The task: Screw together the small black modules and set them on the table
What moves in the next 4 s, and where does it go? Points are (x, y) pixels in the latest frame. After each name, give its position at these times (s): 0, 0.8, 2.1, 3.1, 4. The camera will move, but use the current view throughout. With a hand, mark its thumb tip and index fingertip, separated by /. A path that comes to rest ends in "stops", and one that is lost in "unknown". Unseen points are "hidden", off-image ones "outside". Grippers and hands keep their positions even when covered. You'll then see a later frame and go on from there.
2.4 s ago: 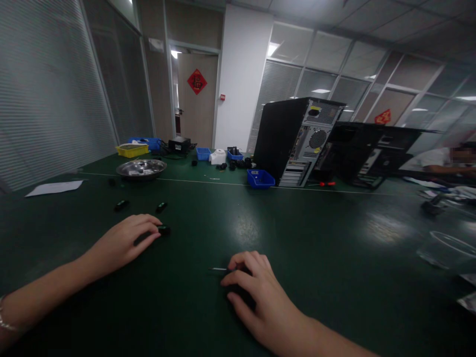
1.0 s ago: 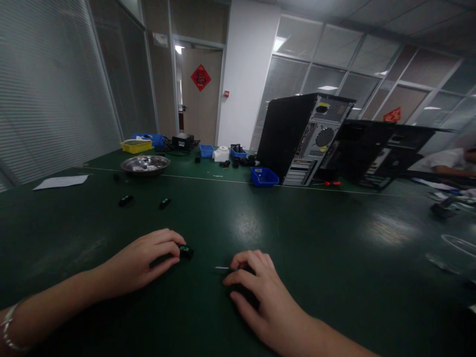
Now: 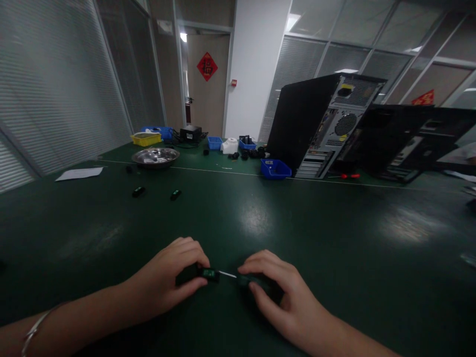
small black module housing: (210, 275) (210, 276) (214, 283) (207, 272) (208, 284)
tiny green circuit board: (209, 273) (209, 274) (214, 281) (206, 271) (206, 282)
left hand: (199, 278)/(207, 276) (200, 279)/(208, 276) (200, 282)/(224, 276) (198, 273)/(210, 273) (198, 283)/(214, 282)
right hand: (253, 285)/(238, 279) (252, 279)/(239, 277) (252, 271)/(241, 268) (249, 279)/(240, 274) (247, 281)/(236, 280)

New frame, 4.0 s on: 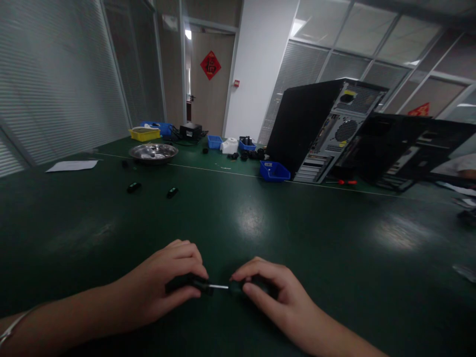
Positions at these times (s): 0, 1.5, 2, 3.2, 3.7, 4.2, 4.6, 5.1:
green-handled screwdriver: (237, 289) (237, 289) (238, 288) (241, 287) (242, 262) (188, 219) stops
small black module housing: (202, 287) (206, 276) (202, 274) (202, 274) (203, 273) (210, 312) (216, 310) (216, 312)
tiny green circuit board: (200, 285) (194, 324) hidden hidden (230, 308) (230, 305) (224, 311) (221, 315)
left hand: (192, 285)/(208, 284) (192, 305)/(194, 305) (192, 318)/(204, 332) unknown
right hand: (243, 285)/(232, 283) (246, 279)/(236, 282) (246, 284)/(234, 289) outside/(220, 336) (237, 327)/(226, 304) (237, 320)/(226, 303) (233, 322)/(221, 306) (231, 328)/(219, 311)

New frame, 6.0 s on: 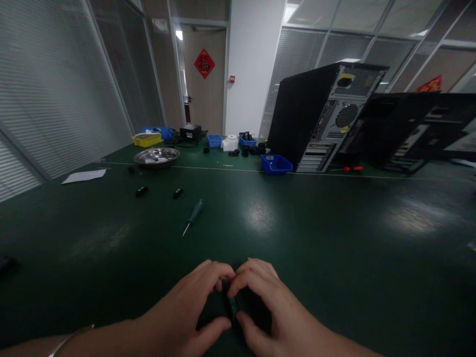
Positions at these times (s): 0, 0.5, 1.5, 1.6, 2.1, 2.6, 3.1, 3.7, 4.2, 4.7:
green-handled screwdriver: (193, 216) (193, 216) (193, 216) (193, 216) (193, 216) (193, 216) (197, 215) (230, 307) (286, 252) hidden
small black module housing: (229, 301) (230, 302) (224, 299) (222, 292) (154, 203) (154, 194) (160, 193) stops
small black module housing: (178, 193) (178, 193) (178, 193) (178, 193) (178, 193) (178, 193) (178, 193) (178, 193) (192, 218) (213, 255)
tiny green circuit board: (234, 305) (234, 306) (224, 298) (223, 291) (155, 202) (157, 196) (159, 191) stops
tiny green circuit board: (178, 191) (178, 191) (178, 191) (178, 191) (178, 191) (178, 191) (178, 191) (178, 191) (191, 216) (212, 254)
left hand: (215, 324)/(234, 294) (217, 325)/(235, 294) (211, 323)/(233, 291) (210, 317)/(232, 285) (162, 209)/(163, 200) (156, 201)/(161, 192) (191, 227)/(195, 214) (207, 298)/(234, 297) (188, 197)/(186, 187) (206, 254)/(219, 250)
right hand: (250, 321)/(229, 302) (250, 320)/(230, 302) (243, 305)/(224, 297) (244, 303)/(226, 290) (248, 298)/(229, 292) (247, 298)/(231, 298) (246, 298)/(231, 299) (238, 320)/(225, 292) (271, 251)/(274, 275) unknown

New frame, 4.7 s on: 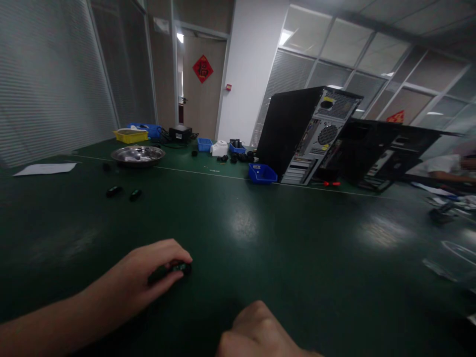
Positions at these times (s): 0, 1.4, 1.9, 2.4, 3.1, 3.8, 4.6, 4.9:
green-handled screwdriver: hidden (226, 277) (219, 293) (216, 300) (214, 304) (220, 297) (220, 300) (221, 295)
small black module housing: (181, 268) (178, 287) (177, 291) (175, 295) (176, 297) (174, 291) (173, 297) (177, 297)
tiny green circuit board: (180, 267) (174, 285) (172, 290) (171, 295) (172, 295) (165, 291) (167, 296) (166, 300)
left hand: (174, 266)/(190, 261) (171, 294)/(182, 288) (169, 296)/(178, 294) (167, 303)/(179, 300) (168, 304)/(180, 301) (168, 297)/(175, 295) (171, 304)/(179, 301) (172, 304)/(184, 291)

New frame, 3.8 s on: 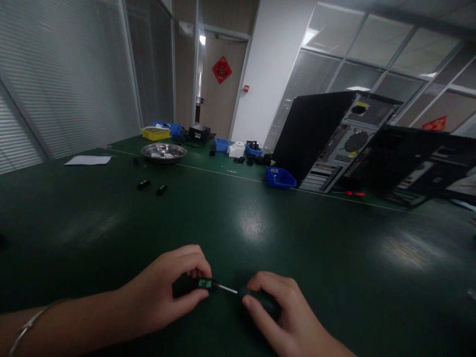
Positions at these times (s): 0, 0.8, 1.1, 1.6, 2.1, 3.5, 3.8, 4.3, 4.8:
green-handled screwdriver: (251, 297) (250, 300) (251, 296) (253, 290) (249, 292) (253, 272) (251, 278) (250, 279) (254, 272)
small black module housing: (205, 285) (211, 290) (213, 291) (212, 301) (213, 279) (217, 281) (211, 281) stops
tiny green circuit board: (205, 284) (202, 289) (202, 292) (203, 302) (209, 279) (209, 305) (209, 309) (206, 313) (212, 323)
left hand: (199, 289)/(206, 288) (202, 296)/(209, 295) (202, 297)/(212, 286) (190, 297)/(225, 302) (196, 280)/(204, 280) (196, 307)/(214, 308) (201, 301)/(209, 313) (202, 317)/(208, 321) (202, 306)/(210, 318)
right hand: (245, 297)/(247, 308) (245, 304)/(247, 311) (244, 296)/(247, 306) (247, 292)/(249, 304) (245, 296)/(237, 289) (256, 274)/(247, 274) (253, 283)/(243, 282) (253, 282)/(244, 282) (255, 277)/(250, 273)

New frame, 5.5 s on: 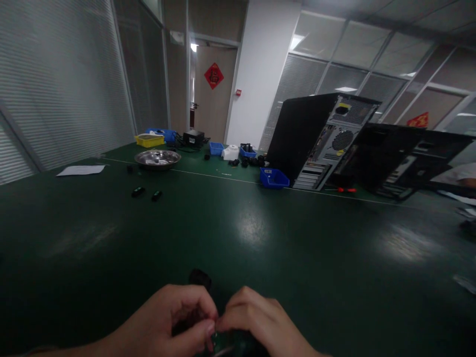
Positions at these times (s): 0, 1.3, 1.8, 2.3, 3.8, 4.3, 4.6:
green-handled screwdriver: (238, 346) hidden hidden hidden (234, 313) stops
small black module housing: (200, 279) (200, 279) (200, 279) (202, 283) (209, 329) stops
tiny green circuit board: (215, 336) (217, 347) (220, 343) (223, 338) (219, 326) (216, 329) (216, 329)
left hand: (219, 335)/(211, 342) outside outside (193, 289)/(213, 281) outside/(225, 284) stops
right hand: outside/(213, 336) outside unknown

